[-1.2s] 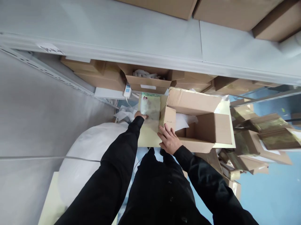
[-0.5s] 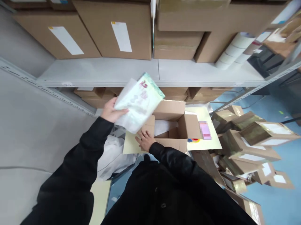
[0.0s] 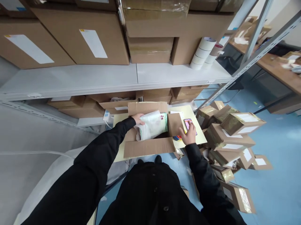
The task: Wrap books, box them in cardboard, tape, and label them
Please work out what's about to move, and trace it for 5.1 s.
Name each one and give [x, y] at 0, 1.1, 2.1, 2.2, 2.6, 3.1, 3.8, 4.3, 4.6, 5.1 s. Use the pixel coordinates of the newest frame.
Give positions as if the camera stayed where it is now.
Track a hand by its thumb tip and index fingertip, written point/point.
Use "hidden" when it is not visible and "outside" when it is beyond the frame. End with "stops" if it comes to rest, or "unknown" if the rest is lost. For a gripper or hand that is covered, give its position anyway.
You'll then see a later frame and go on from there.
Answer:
green book in white foam wrap: [153, 125] [148, 131] hidden hidden hidden hidden hidden hidden hidden hidden
blue and orange tape dispenser: [177, 137] [177, 137] [177, 137] [177, 137] [177, 137] [178, 130] [145, 127] [147, 129] [147, 128] [151, 127]
left hand: [145, 125]/[146, 120] [126, 154]/[129, 139] [130, 140]/[130, 133] [130, 141]/[130, 134] [145, 141]/[139, 127] [151, 144]/[143, 127] [148, 149]/[141, 132] [142, 124]/[143, 126] [139, 125]/[142, 125] [122, 130]/[121, 129]
right hand: [179, 130]/[184, 123] [174, 144]/[167, 135] [163, 124]/[163, 122] [165, 126]/[164, 121] [166, 125]/[164, 119] [173, 137]/[177, 135] [150, 121]/[158, 125] [153, 123]/[160, 126] stops

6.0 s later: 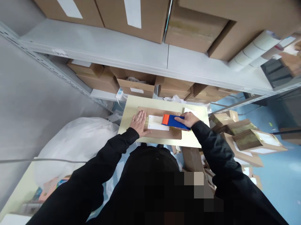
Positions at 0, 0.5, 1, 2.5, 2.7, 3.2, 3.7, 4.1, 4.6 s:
cardboard box with white stickers: [158, 124] [155, 124] [154, 125] [156, 125] [157, 123] [156, 120] [155, 116] [153, 111] [165, 114]
blue and orange tape dispenser: [175, 122] [195, 128] [202, 131] [188, 133] [188, 133] [187, 131] [186, 130] [187, 132] [189, 133]
left hand: [151, 131]/[146, 115] [172, 139]/[165, 119] [185, 142]/[184, 126] [142, 140]/[137, 126] [141, 133]/[138, 126] [139, 110]/[136, 109] [150, 116]/[144, 104] [179, 132]/[179, 123] [185, 123]/[180, 120]
right hand: [175, 119]/[182, 124] [193, 125]/[199, 130] [198, 128]/[202, 131] [177, 143]/[181, 131] [176, 138]/[174, 134] [178, 119]/[179, 120] [181, 129]/[184, 128] [180, 137]/[184, 134] [191, 139]/[189, 140]

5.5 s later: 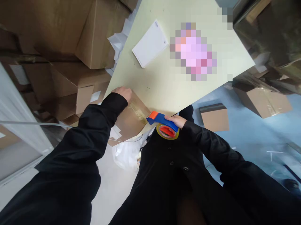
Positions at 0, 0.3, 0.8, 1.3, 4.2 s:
cardboard box with white stickers: [126, 119] [127, 121] [121, 120] [117, 122] [110, 124]
blue and orange tape dispenser: [163, 125] [159, 126] [159, 128] [149, 112] [158, 136]
left hand: [132, 100]/[129, 99] [134, 102]/[133, 101] [130, 113]/[132, 97] [114, 116]/[111, 100] [128, 124]/[117, 106]
right hand: [165, 116]/[163, 120] [159, 119]/[160, 127] [160, 120]/[160, 127] [152, 99]/[148, 104] [162, 117]/[157, 119]

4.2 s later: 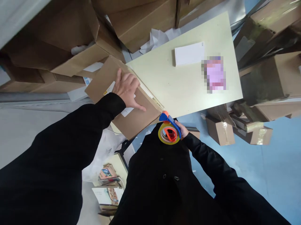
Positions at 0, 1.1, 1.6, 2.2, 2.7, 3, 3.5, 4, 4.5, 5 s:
cardboard box with white stickers: [123, 98] [110, 93] [123, 87] [125, 88] [120, 77] [120, 77] [119, 92] [120, 91] [116, 92] [122, 96]
blue and orange tape dispenser: [169, 128] hidden [163, 81] [159, 121] [172, 97] [173, 117] [168, 95] [179, 95] [180, 92] [165, 70]
left hand: [145, 106]/[142, 84] [131, 110]/[116, 78] [121, 115]/[115, 79] [126, 112]/[108, 80] [126, 122]/[135, 93] [128, 118]/[134, 94] [137, 116]/[135, 82] [140, 112]/[137, 81] [139, 109]/[133, 78] [119, 85]/[107, 71]

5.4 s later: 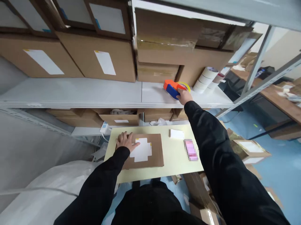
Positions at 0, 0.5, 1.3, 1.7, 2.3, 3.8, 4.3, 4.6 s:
cardboard box with white stickers: [142, 151] [140, 150] [140, 155] [143, 159] [148, 146] [135, 157] stops
blue and orange tape dispenser: [176, 89] [176, 100] stops
left hand: [139, 143]/[131, 134] [123, 159]/[116, 150] [121, 169]/[119, 159] [124, 156]/[121, 150] [130, 149]/[122, 141] [177, 126]/[177, 126] [182, 132]/[181, 133] [180, 130]/[178, 132]
right hand: [175, 97]/[175, 90] [176, 107]/[181, 94] [159, 165]/[160, 160] [170, 154]/[171, 149] [168, 144]/[166, 144] [186, 134]/[183, 133] [185, 132]/[183, 133] [183, 132]/[182, 133]

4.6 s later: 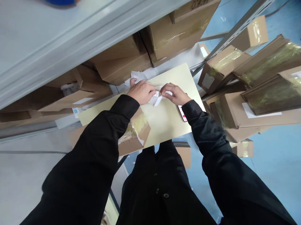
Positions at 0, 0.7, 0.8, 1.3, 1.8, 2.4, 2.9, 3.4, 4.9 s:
white adhesive label sheet: [154, 98] [132, 86] [130, 88] [96, 135] outside outside outside outside [76, 206]
left hand: [156, 92]/[154, 96] [134, 76]/[133, 78] [127, 76]/[128, 78] [71, 142]/[81, 120] outside/[68, 209] outside outside outside [39, 218]/[47, 211]
right hand: [161, 96]/[161, 96] [163, 94]/[156, 90] [163, 91]/[155, 84] [100, 132]/[111, 109] outside outside outside outside [172, 216]/[178, 215]

